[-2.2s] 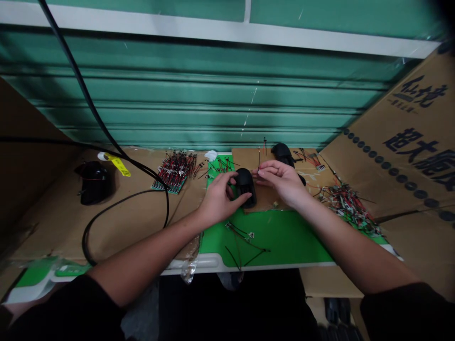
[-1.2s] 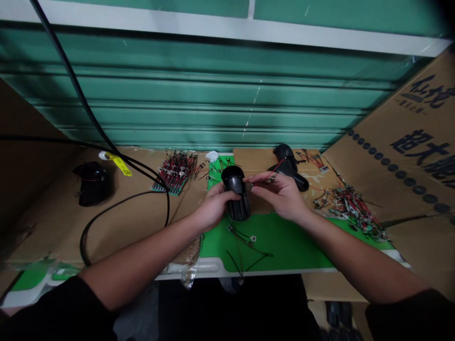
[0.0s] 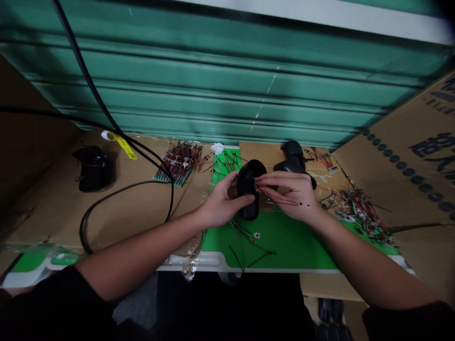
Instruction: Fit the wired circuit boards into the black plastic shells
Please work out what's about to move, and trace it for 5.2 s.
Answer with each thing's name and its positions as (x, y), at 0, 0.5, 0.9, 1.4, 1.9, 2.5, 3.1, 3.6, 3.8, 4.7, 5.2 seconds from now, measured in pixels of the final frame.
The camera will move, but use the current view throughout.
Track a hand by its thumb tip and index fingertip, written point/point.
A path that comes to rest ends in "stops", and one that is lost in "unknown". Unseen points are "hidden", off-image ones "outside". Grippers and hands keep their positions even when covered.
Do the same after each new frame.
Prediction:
black plastic shell: (249, 189) (248, 189) (248, 188) (250, 191) (250, 191) (250, 191) (241, 186) (252, 198) (254, 202) (252, 207) (250, 203)
small circuit board with red and black wires: (264, 191) (263, 190) (259, 187) (259, 191) (260, 192) (259, 193) (261, 194) (266, 182) (265, 180) hidden hidden
left hand: (259, 199)/(252, 178) (259, 199)/(252, 176) (258, 199)/(252, 176) (259, 204)/(252, 176) (259, 202)/(252, 178) (257, 199)/(250, 180) (252, 188)/(242, 180) (259, 204)/(255, 180) (262, 199)/(261, 183) (259, 194)/(261, 188) (257, 191)/(256, 183)
right hand: (261, 187)/(256, 186) (263, 190)/(255, 184) (258, 183)/(261, 180) (255, 188)/(259, 186) (255, 187)/(258, 189) (253, 187)/(256, 189) (277, 206)/(268, 186) (262, 188)/(266, 188) (258, 185)/(263, 186) (260, 184)/(256, 175) (258, 189)/(254, 185)

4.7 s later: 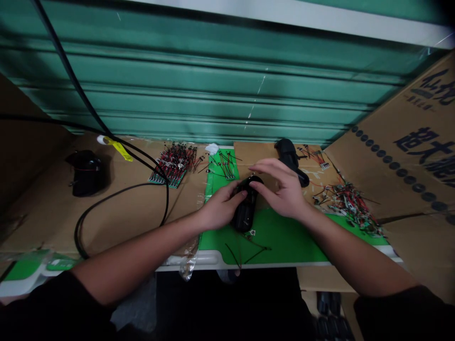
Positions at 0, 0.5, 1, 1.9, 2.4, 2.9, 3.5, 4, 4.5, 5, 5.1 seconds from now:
black plastic shell: (245, 205) (244, 201) (242, 200) (235, 191) hidden hidden (122, 166) stops
black plastic shell: (298, 174) (298, 174) (298, 174) (298, 174) (298, 174) (289, 167) (287, 165) (263, 174) (257, 175) stops
small circuit board with red and black wires: (247, 235) (247, 235) (247, 235) (247, 235) (247, 235) (247, 235) (247, 235) (246, 224) (255, 202) (250, 194) (250, 192)
left hand: (252, 192)/(255, 186) (250, 190)/(250, 182) (248, 190)/(249, 186) (232, 203)/(227, 182) unknown
right hand: (253, 182)/(249, 173) (252, 188)/(248, 184) (257, 182)/(256, 173) (246, 186)/(246, 182) (262, 185)/(264, 187) (287, 182)/(293, 162) (283, 174)/(289, 160) (258, 176)/(261, 175) (264, 172)/(269, 170) (243, 198)/(248, 197) (243, 197)/(250, 196)

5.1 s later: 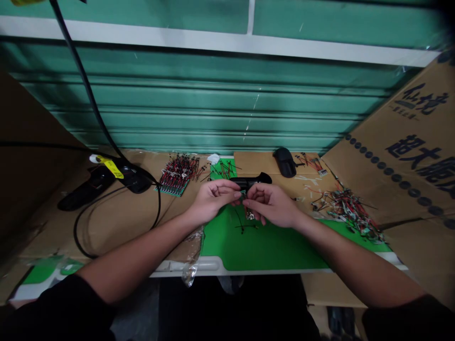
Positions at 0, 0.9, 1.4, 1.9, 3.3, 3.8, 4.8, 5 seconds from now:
black plastic shell: (252, 181) (252, 181) (256, 171) (249, 181) stops
small circuit board with red and black wires: (244, 198) (257, 208) (261, 197) (261, 201) (247, 187) stops
left hand: (245, 197)/(241, 192) (239, 194)/(246, 175) (244, 195)/(247, 177) (246, 209)/(252, 202) (251, 197)/(246, 198) (247, 199)/(244, 199) (247, 193)/(246, 187) (248, 192)/(245, 188)
right hand: (241, 204)/(249, 203) (252, 204)/(258, 202) (259, 189)/(261, 190) (256, 195)/(260, 196) (261, 193)/(253, 188) (249, 191)/(248, 195) (248, 193)/(250, 194) (248, 196)/(249, 195)

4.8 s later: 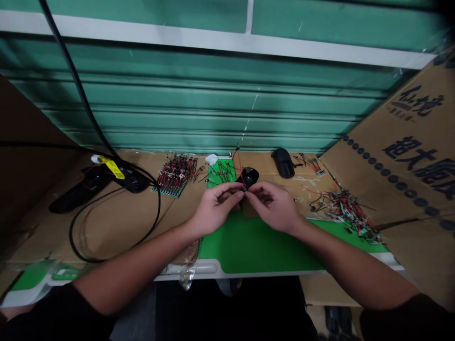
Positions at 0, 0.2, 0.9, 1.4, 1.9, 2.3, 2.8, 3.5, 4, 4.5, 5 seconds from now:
left hand: (246, 194)/(245, 188) (247, 193)/(244, 189) (243, 190)/(239, 190) (244, 191)/(239, 190) (246, 194)/(238, 195) (244, 195)/(238, 194) (246, 197)/(239, 199) (243, 200)/(240, 200) (244, 195)/(241, 195) (245, 198)/(243, 198) (243, 204)/(241, 204)
right hand: (246, 195)/(248, 196) (246, 197)/(248, 196) (245, 194)/(248, 197) (245, 194)/(248, 198) (247, 196)/(248, 200) (247, 200)/(248, 203) (247, 206)/(250, 206) (249, 207)/(250, 209) (248, 195)/(250, 198) (247, 194)/(249, 199) (247, 196)/(251, 203)

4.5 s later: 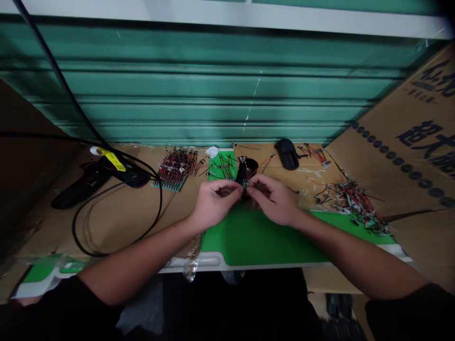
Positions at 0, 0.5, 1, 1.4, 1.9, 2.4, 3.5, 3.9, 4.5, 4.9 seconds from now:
small circuit board with red and black wires: (246, 183) (248, 188) (248, 190) (250, 187) (260, 185) (259, 189) (268, 177) (249, 195) (255, 184) (247, 203)
small circuit board with red and black wires: hidden hidden hidden hidden (223, 171) (235, 182) (254, 235) stops
left hand: (246, 191)/(244, 191) (245, 198)/(242, 198) (245, 201)/(238, 203) (242, 194)/(234, 197) (224, 177)/(220, 179) (238, 185)/(232, 187) (238, 224)/(234, 223) (250, 188)/(247, 190) (242, 185)/(236, 191) (248, 185)/(244, 189)
right hand: (248, 187)/(250, 192) (249, 189)/(253, 197) (246, 192)/(252, 199) (248, 189)/(254, 196) (259, 190)/(264, 193) (259, 194)/(265, 197) (268, 177)/(271, 181) (251, 204)/(257, 205) (253, 182)/(260, 189) (249, 209)/(253, 210)

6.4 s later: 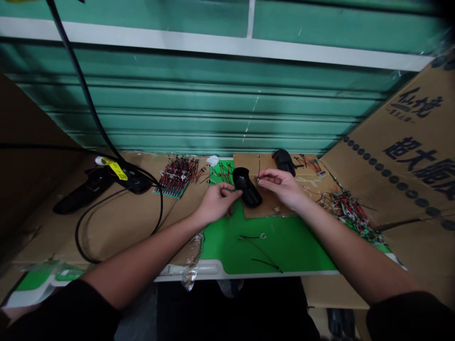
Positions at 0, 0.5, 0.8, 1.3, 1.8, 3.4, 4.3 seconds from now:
black plastic shell: (247, 187) (242, 191) (243, 190) (241, 191) (241, 190) (241, 203) (237, 200)
small circuit board with red and black wires: (259, 177) (254, 182) (255, 183) (254, 184) (254, 185) (251, 195) (255, 205)
left hand: (246, 190)/(235, 190) (250, 196)/(240, 188) (249, 200)/(238, 186) (250, 204)/(236, 186) (249, 203)/(235, 187) (246, 192)/(248, 195) (251, 199)/(241, 190)
right hand: (258, 184)/(258, 176) (252, 191)/(252, 182) (252, 191)/(253, 183) (251, 191)/(252, 184) (251, 191)/(252, 185) (244, 199)/(248, 195) (265, 220)/(255, 197)

